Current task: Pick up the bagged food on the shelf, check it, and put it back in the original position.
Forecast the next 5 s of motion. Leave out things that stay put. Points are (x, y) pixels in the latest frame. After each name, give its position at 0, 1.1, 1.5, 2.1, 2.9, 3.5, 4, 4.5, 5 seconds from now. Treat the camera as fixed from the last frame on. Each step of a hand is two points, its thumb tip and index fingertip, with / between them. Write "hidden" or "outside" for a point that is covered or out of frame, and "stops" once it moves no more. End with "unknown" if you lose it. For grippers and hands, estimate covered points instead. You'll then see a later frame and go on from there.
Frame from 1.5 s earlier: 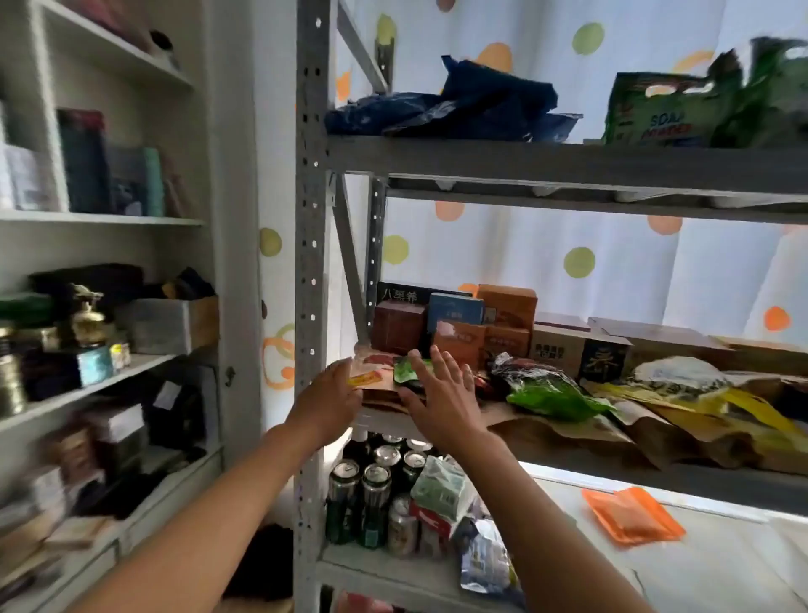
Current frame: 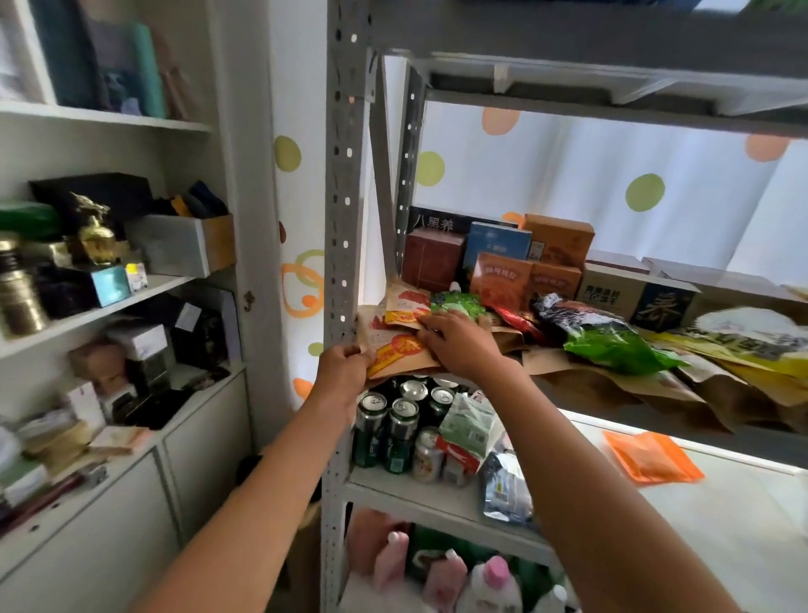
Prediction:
kraft hawthorn cake pouch with yellow band: (395, 349) (328, 511) outside hidden hidden hidden hidden (318, 608) (309, 412)
left hand: (373, 355)/(374, 353) (315, 531)/(317, 521) outside outside unknown
right hand: (418, 328)/(419, 313) (375, 494)/(412, 485) outside outside unknown

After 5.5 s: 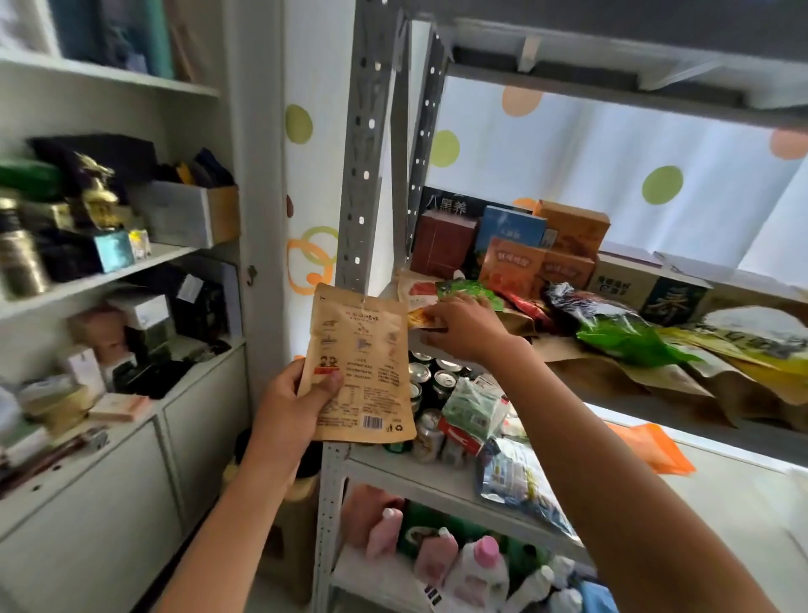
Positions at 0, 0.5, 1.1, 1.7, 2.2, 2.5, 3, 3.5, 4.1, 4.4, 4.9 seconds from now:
kraft hawthorn cake pouch with yellow band: (360, 364) (372, 352) (424, 309) (428, 315) stops
kraft hawthorn cake pouch with yellow band: (420, 298) (425, 288) (432, 277) (432, 285) (448, 261) (449, 223) (452, 265) (426, 444) outside outside outside
green and white spout pouch: (470, 293) (471, 294) (467, 283) (473, 285) (480, 283) (478, 291) (483, 294) stops
left hand: (340, 372)/(338, 363) (354, 353)/(356, 348) (407, 305)/(404, 310) (431, 265)/(410, 287) (447, 256)/(439, 262) (437, 226)/(433, 231) (415, 282)/(423, 277) (370, 477)/(373, 458) outside outside unknown
right hand: (422, 333)/(422, 316) (445, 308)/(439, 317) (451, 293)/(451, 309) (447, 306)/(451, 319) (456, 309)/(472, 284) (462, 312)/(474, 293) (496, 274)/(478, 282) (438, 481)/(452, 457) outside outside unknown

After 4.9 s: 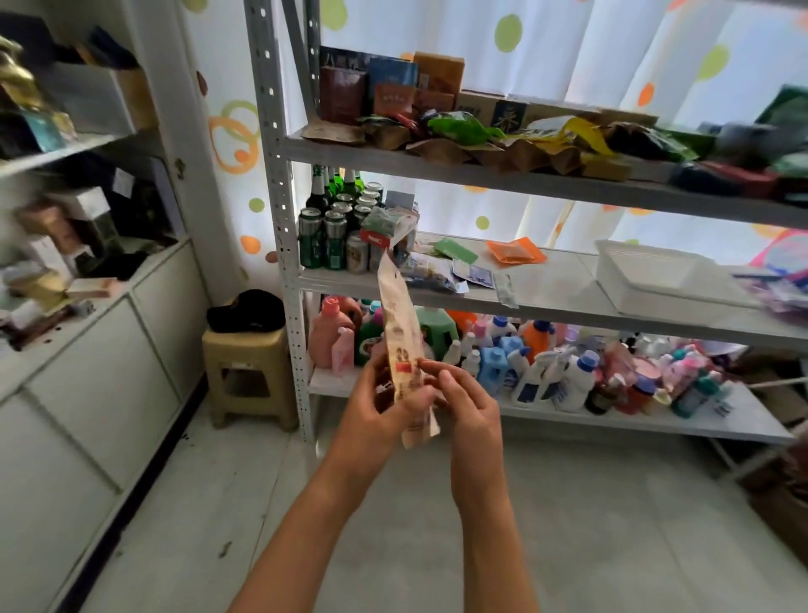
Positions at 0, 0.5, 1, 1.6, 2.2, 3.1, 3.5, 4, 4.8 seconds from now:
kraft hawthorn cake pouch with yellow band: (404, 349) (482, 381) (448, 374) (361, 212) (328, 116) (335, 130) (336, 128) (338, 125) (330, 122)
green and white spout pouch: (376, 121) (376, 121) (376, 121) (376, 121) (376, 121) (365, 119) (362, 113) (372, 87) (346, 115)
left hand: (435, 385)/(410, 346) (468, 416)/(467, 394) (439, 392)/(425, 368) (345, 226)/(328, 184) (312, 116)/(292, 86) (326, 117)/(319, 115) (324, 112)/(325, 110) (330, 119)/(332, 119) (334, 120)/(329, 117)
right hand: (441, 375)/(420, 364) (511, 417)/(518, 400) (468, 396)/(480, 385) (368, 210)/(378, 210) (339, 111)/(349, 122) (364, 125)/(369, 119) (370, 116)/(371, 117) (383, 80)/(381, 84) (348, 152)/(347, 133)

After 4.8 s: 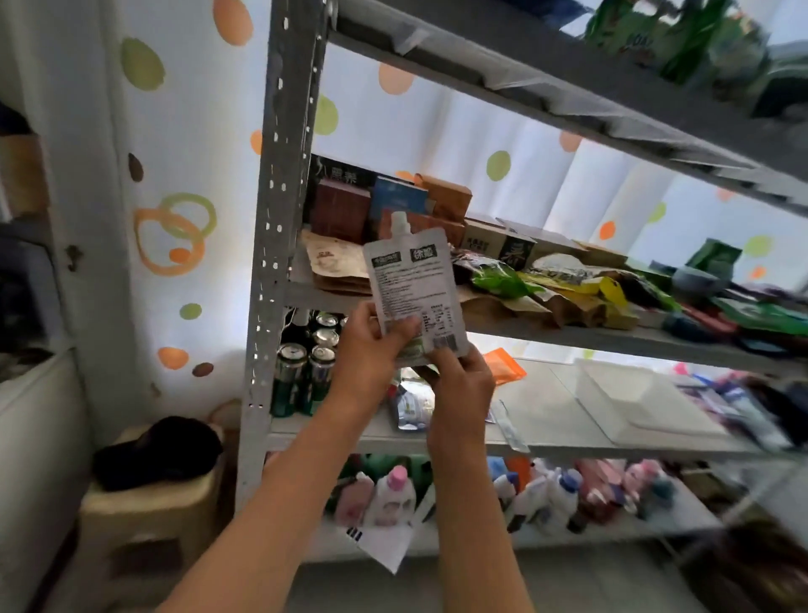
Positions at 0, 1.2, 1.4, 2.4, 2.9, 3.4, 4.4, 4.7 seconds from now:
green and white spout pouch: (415, 294) outside outside outside outside (386, 386) (379, 245) (389, 241)
kraft hawthorn strips pouch: (410, 277) (410, 277) (410, 277) (410, 277) (410, 277) (410, 277) (399, 270) (402, 258)
left hand: (418, 316)/(404, 305) outside outside outside outside (397, 419)/(379, 398) (376, 244)/(361, 246) (385, 236)/(368, 239)
right hand: (429, 352)/(431, 331) outside outside unknown

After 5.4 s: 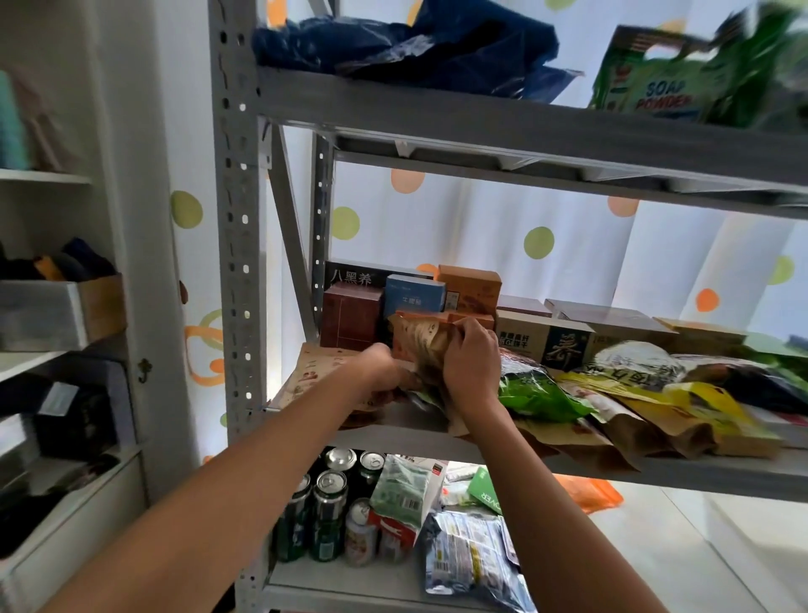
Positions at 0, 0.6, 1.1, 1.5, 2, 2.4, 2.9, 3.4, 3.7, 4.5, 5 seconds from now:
green and white spout pouch: (427, 394) (408, 414) stops
kraft hawthorn strips pouch: (427, 341) (439, 305) (375, 322) (321, 444) (350, 514) (359, 540) (355, 526) (360, 513) (354, 535) (369, 490) (359, 437)
left hand: (415, 384)/(402, 383) (425, 365)/(412, 378) (378, 362)/(372, 355) (336, 513)/(303, 477) (342, 590)/(325, 541) outside/(334, 568) (345, 581)/(312, 535) (380, 586)/(345, 523) (377, 595)/(359, 542) (343, 543)/(346, 519) (353, 475)/(328, 421)
right hand: (459, 327)/(451, 331) (503, 296)/(484, 300) (432, 382)/(429, 361) (373, 543)/(362, 520) (365, 558)/(356, 547) (359, 585)/(352, 568) (359, 557)/(353, 544) (407, 530)/(356, 528) (379, 580)/(368, 554) (369, 549)/(390, 515) (371, 459)/(374, 452)

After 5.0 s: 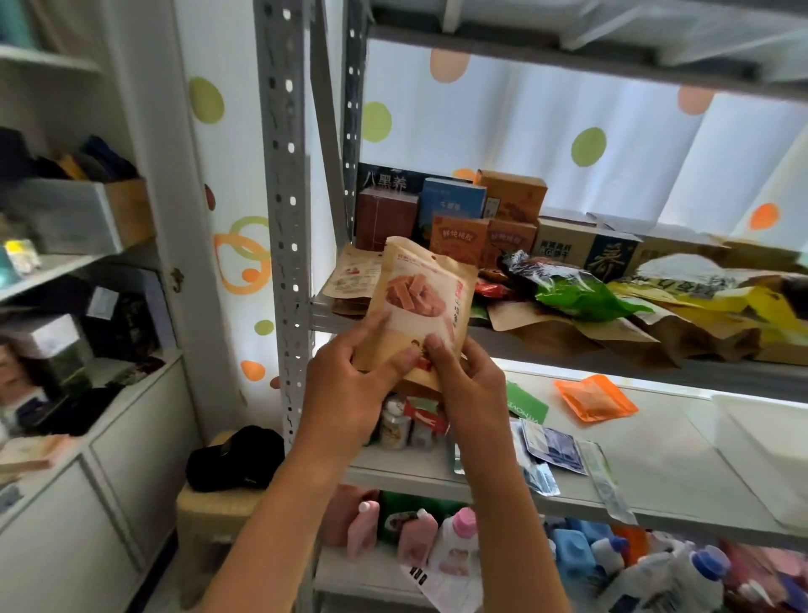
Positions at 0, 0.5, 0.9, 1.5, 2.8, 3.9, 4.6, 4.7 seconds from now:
kraft hawthorn strips pouch: (418, 316) (396, 254) (397, 261) (401, 268) (422, 270) stops
red rice flour seasoning packet: (491, 289) (491, 289) (469, 274) (460, 273) (521, 208) (506, 519) outside outside
left hand: (417, 347)/(388, 299) (400, 253)/(368, 228) (397, 247)/(371, 232) (412, 259)/(415, 271) (496, 239)/(500, 230) (474, 532)/(482, 507) outside outside
right hand: (431, 336)/(428, 334) (457, 309)/(457, 297) (485, 310)/(481, 286) (477, 289)/(475, 286) (555, 239)/(532, 238) (537, 498)/(513, 512) outside outside

